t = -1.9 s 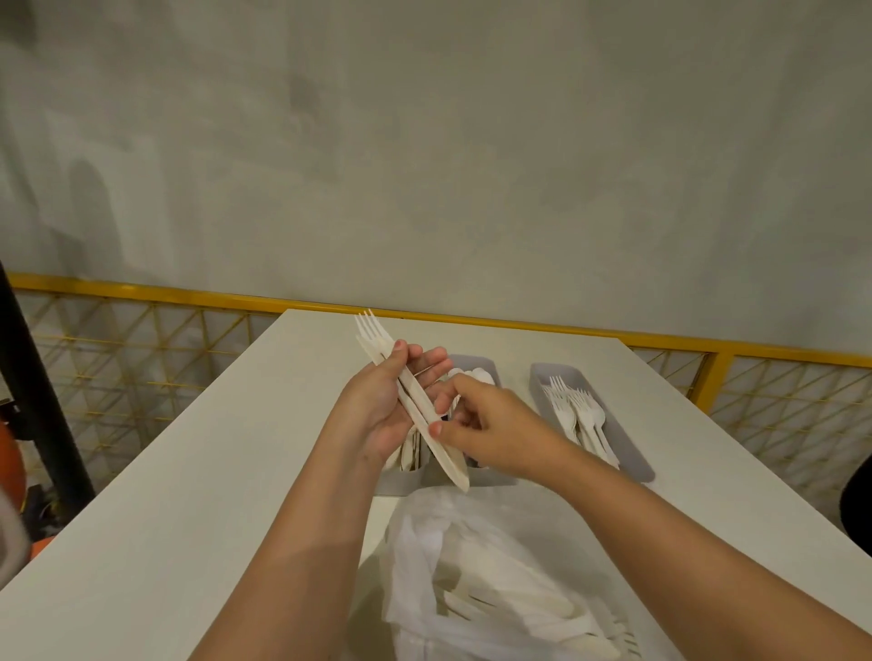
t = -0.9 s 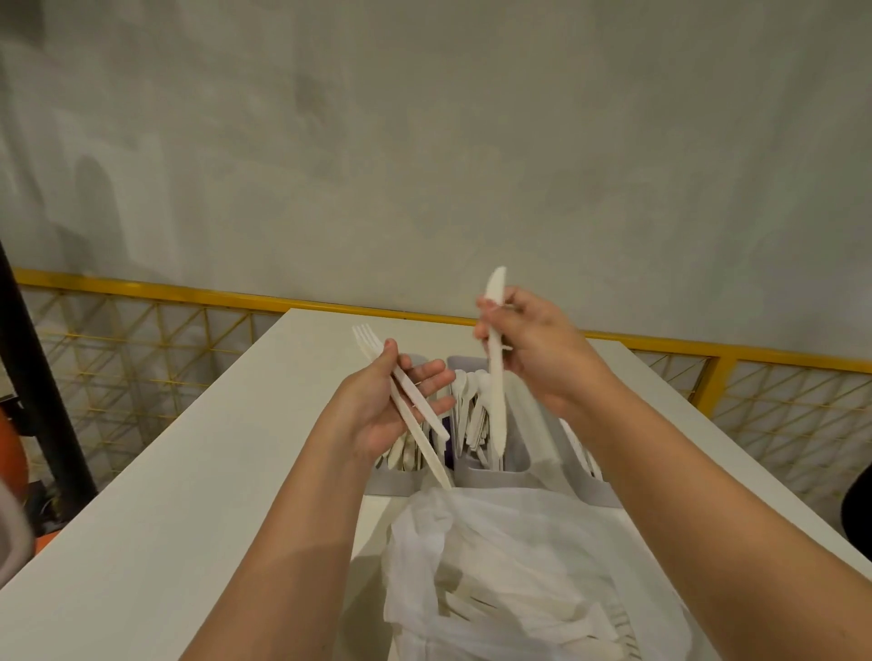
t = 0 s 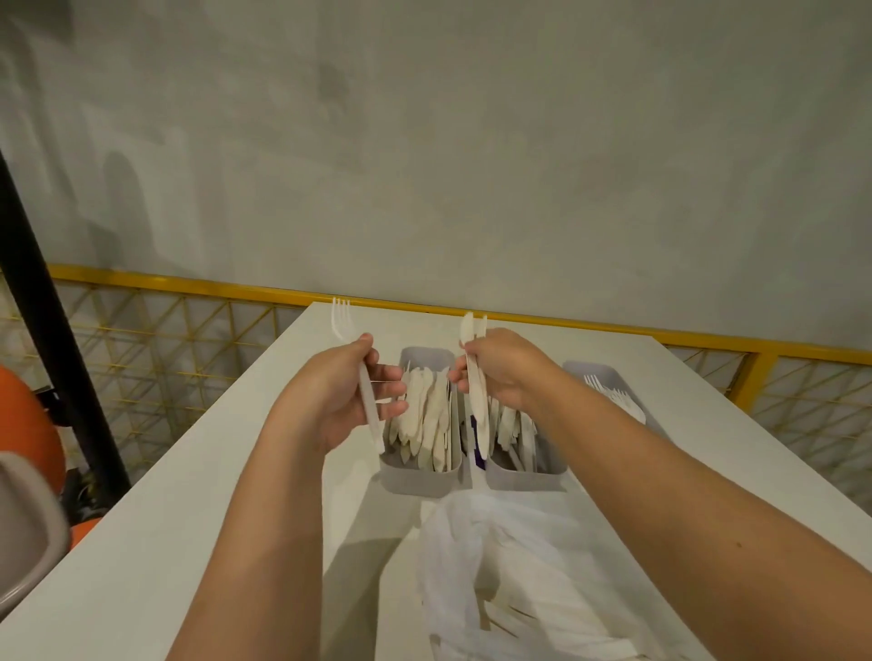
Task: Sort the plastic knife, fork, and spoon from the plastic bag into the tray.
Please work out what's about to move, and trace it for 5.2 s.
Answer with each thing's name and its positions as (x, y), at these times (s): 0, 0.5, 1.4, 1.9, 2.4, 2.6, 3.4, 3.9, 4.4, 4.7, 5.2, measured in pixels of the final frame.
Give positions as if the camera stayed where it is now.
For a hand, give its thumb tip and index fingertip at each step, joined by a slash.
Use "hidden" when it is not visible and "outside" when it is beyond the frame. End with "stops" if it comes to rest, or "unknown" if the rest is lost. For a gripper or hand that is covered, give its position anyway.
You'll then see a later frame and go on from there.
translucent white plastic bag: (542, 583) (542, 583) (542, 583) (542, 583) (542, 583) (542, 583) (569, 654) (573, 645) (584, 642) (584, 641) (603, 638)
white plastic fork: (364, 377) (359, 374) (452, 370) (637, 389) (641, 427) hidden hidden hidden hidden hidden hidden
white plastic knife: (473, 383) (439, 419) hidden hidden hidden hidden hidden hidden hidden hidden hidden
white plastic knife: (482, 387) (448, 424) hidden hidden hidden hidden hidden hidden hidden hidden hidden
white plastic spoon: hidden hidden hidden hidden hidden hidden hidden (605, 619) (596, 622) (596, 591) (611, 464)
white plastic spoon: hidden hidden hidden hidden hidden hidden hidden hidden hidden (546, 580) (572, 436)
left hand: (368, 334)/(379, 360) (369, 343)/(386, 365) (454, 328)/(492, 336) (507, 364)/(513, 372) (505, 371)/(512, 378) (512, 383)/(517, 391) (525, 524)/(523, 510) (476, 524)/(506, 525) (507, 558)/(500, 533) (472, 553)/(494, 536) (517, 531)/(513, 504)
right hand: (464, 348)/(459, 354) (424, 388)/(420, 388) (449, 375)/(446, 391) (634, 407)/(636, 407) (664, 450)/(650, 438) (643, 430)/(633, 421) (547, 660)/(526, 615) (561, 628)/(546, 616) (590, 660)/(556, 619) (577, 623)/(569, 600) (564, 472)/(557, 463)

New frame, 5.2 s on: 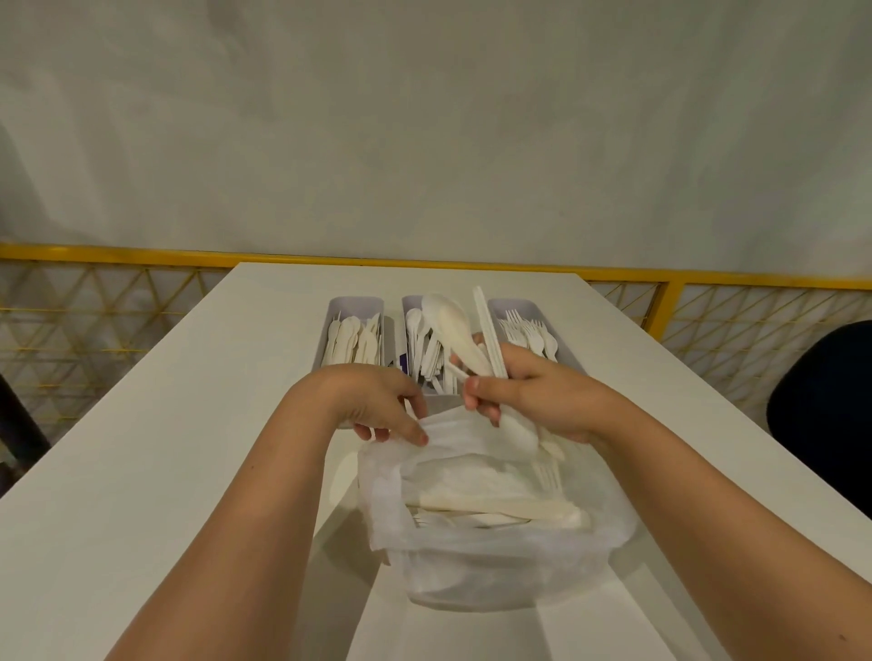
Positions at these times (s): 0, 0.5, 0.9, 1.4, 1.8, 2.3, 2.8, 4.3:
white plastic spoon: (499, 371) (493, 302) (482, 306) (477, 298) (515, 242) (463, 298) (477, 291) (410, 345)
white plastic spoon: (466, 350) (481, 271) (470, 278) (433, 280) (421, 292) (414, 291) (430, 279) (415, 340)
pair of white plastic forks: (534, 443) (475, 374) (460, 384) (445, 371) (431, 368) (428, 365) (432, 360) (371, 358)
white plastic knife: hidden (485, 316) (470, 312) (441, 320) (432, 323) (426, 323) (435, 318) (355, 296)
left hand: (429, 441)/(428, 422) (456, 295)/(476, 327) (467, 304)/(492, 321) (452, 298)/(480, 302) (441, 310)/(456, 318) (439, 303)/(456, 311) (449, 300)/(467, 313) (382, 298)/(384, 295)
right hand: (462, 383)/(452, 374) (457, 274)/(449, 264) (450, 275)/(439, 286) (461, 255)/(442, 269) (497, 225)/(480, 236) (450, 308)/(423, 289) (468, 264)/(446, 281) (398, 314)/(377, 291)

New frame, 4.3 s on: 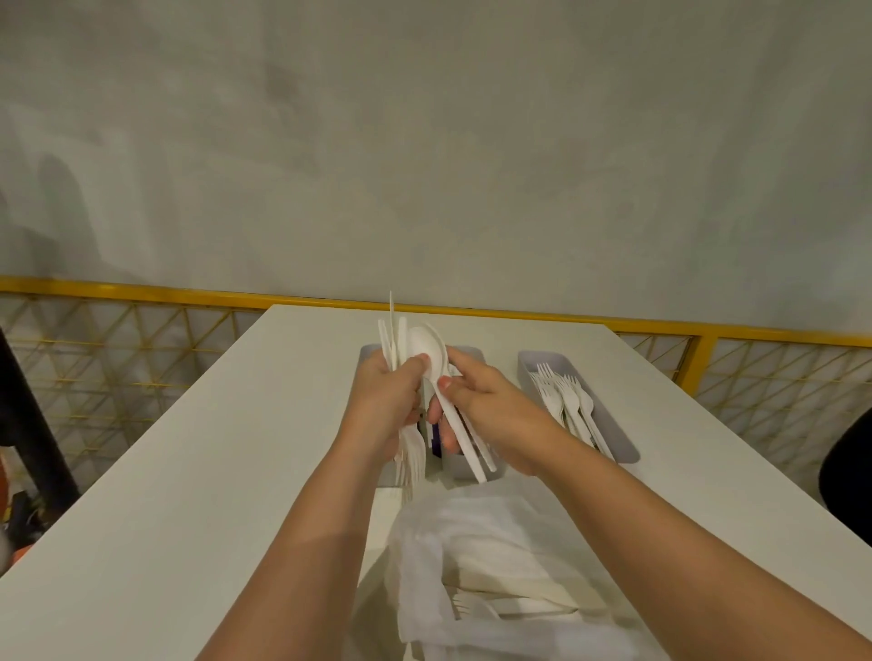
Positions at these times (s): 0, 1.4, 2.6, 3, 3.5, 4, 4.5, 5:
white plastic spoon: (450, 406) (464, 392) hidden hidden hidden hidden hidden hidden
pair of white plastic forks: (407, 416) (399, 399) (405, 372) (435, 379) (470, 363) (477, 353) (585, 359) (585, 417)
white plastic knife: (394, 352) (380, 359) (349, 341) (326, 349) (431, 363) (439, 379) (432, 382) (433, 384)
left hand: (421, 356)/(422, 352) (401, 347)/(408, 348) (371, 318)/(384, 325) (343, 328)/(358, 330) (441, 362)/(450, 376) (464, 362)/(485, 387) (450, 364)/(475, 381) (453, 366)/(477, 383)
right hand: (439, 374)/(417, 350) (462, 409)/(459, 392) (436, 387)/(425, 383) (479, 392)/(467, 374) (501, 349)/(488, 330) (461, 350)/(452, 359) (569, 351)/(581, 367) (594, 419)/(594, 409)

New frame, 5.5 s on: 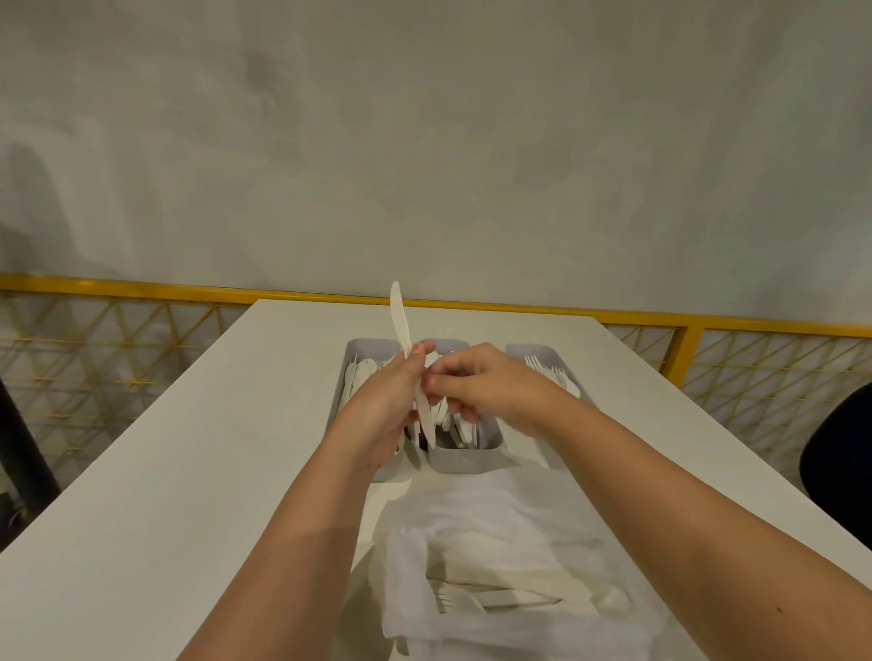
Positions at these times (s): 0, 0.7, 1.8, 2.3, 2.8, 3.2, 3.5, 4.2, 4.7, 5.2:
translucent white plastic bag: (512, 572) (512, 572) (509, 579) (500, 585) (485, 564) (475, 550) (481, 545) (476, 552) stops
white plastic knife: (411, 365) (377, 401) hidden hidden hidden hidden hidden hidden hidden hidden
white plastic spoon: hidden hidden hidden hidden hidden (519, 498) (543, 469) (503, 511) (515, 505) (458, 393)
white plastic spoon: hidden hidden hidden hidden (490, 544) (503, 489) (554, 407) (465, 363) (387, 355) (353, 353)
bunch of white plastic knives: hidden hidden hidden hidden (498, 552) (525, 495) (571, 464) (497, 417) (422, 379) (374, 363)
left hand: (422, 341)/(445, 341) (321, 420)/(329, 393) (455, 555)/(455, 530) (420, 551)/(447, 492) (396, 537)/(428, 481) (387, 543)/(426, 490) (388, 545)/(428, 495) (491, 358)/(507, 378) (400, 336)/(429, 351) (376, 336)/(384, 331)
right hand: (426, 382)/(417, 396) (384, 403)/(381, 402) (510, 603)/(473, 561) (502, 600)/(488, 586) (501, 559)/(504, 562) (498, 506)/(499, 515) (534, 427)/(524, 417) (456, 383)/(428, 380) (428, 444)/(414, 416) (504, 319)/(495, 309)

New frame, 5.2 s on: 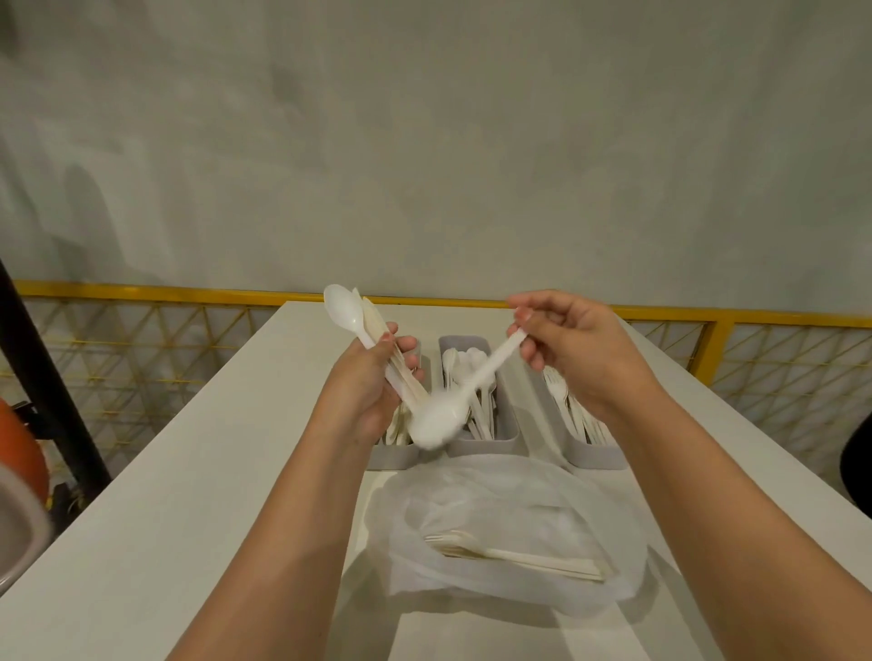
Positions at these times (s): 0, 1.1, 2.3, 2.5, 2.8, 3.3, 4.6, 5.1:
white plastic spoon: (471, 384) (410, 366) (495, 367) (478, 381) (479, 380) hidden hidden hidden
white plastic spoon: (373, 348) (399, 362) (491, 371) (473, 385) (474, 384) hidden hidden hidden
bunch of white plastic knives: (392, 357) (423, 402) (399, 388) (403, 388) (406, 389) (414, 379) (363, 377) (403, 369)
white plastic knife: hidden hidden hidden hidden hidden (418, 387) (448, 381) (414, 391)
left hand: (394, 332)/(402, 327) (409, 339)/(431, 340) (393, 362)/(412, 358) (397, 361)/(415, 357) (400, 362)/(416, 355) (412, 354)/(421, 339) (358, 349)/(379, 349) (408, 347)/(437, 357)
right hand: (515, 313)/(506, 303) (419, 375)/(412, 373) (502, 388)/(500, 384) (494, 405)/(497, 377) (486, 416)/(491, 389) (414, 366)/(412, 373) (470, 331)/(465, 340) (409, 325)/(409, 329)

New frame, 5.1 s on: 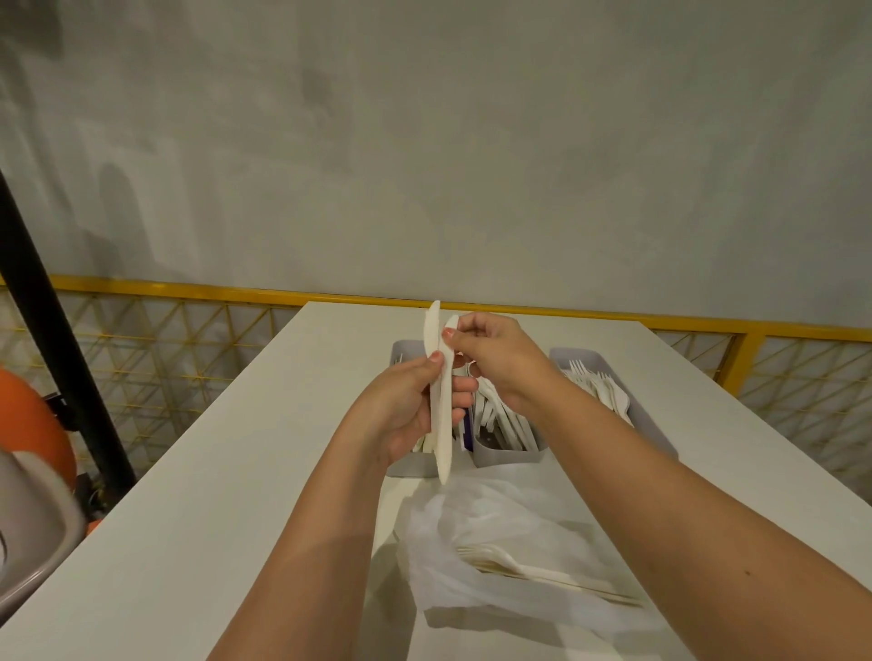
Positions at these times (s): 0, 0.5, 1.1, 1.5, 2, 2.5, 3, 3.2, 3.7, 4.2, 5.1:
translucent white plastic bag: (525, 556) (525, 556) (525, 556) (525, 556) (525, 556) (531, 557) (529, 553) (533, 550) (540, 550) (525, 547) (548, 549)
bunch of white plastic knives: (435, 375) (397, 379) (419, 406) stops
white plastic knife: (446, 398) (402, 380) (425, 410) hidden hidden hidden hidden hidden hidden hidden hidden
bunch of mixed white plastic cutlery: (545, 574) (545, 574) (545, 574) (545, 574) (545, 574) (529, 558) (526, 544) (544, 517) (560, 385) (535, 372) (574, 363)
white plastic knife: hidden hidden hidden hidden hidden hidden hidden hidden (544, 392) (520, 376) (517, 350)
left hand: (441, 353)/(471, 364) (390, 348)/(412, 350) (377, 428)/(380, 411) (377, 429)/(381, 413) (429, 389)/(433, 391) (473, 608)/(502, 508) (470, 590)/(491, 493) (466, 586)/(485, 502) (466, 590)/(491, 502) (484, 478)/(486, 465) (454, 296)/(465, 298)
right hand: (442, 330)/(441, 334) (394, 379)/(381, 384) (431, 405)/(415, 402) (425, 396)/(422, 406) (499, 530)/(498, 529) (528, 589)/(526, 556) (528, 568)/(543, 563) (539, 544)/(538, 551) (530, 373)/(526, 373) (506, 352)/(494, 345) (541, 368)/(531, 369)

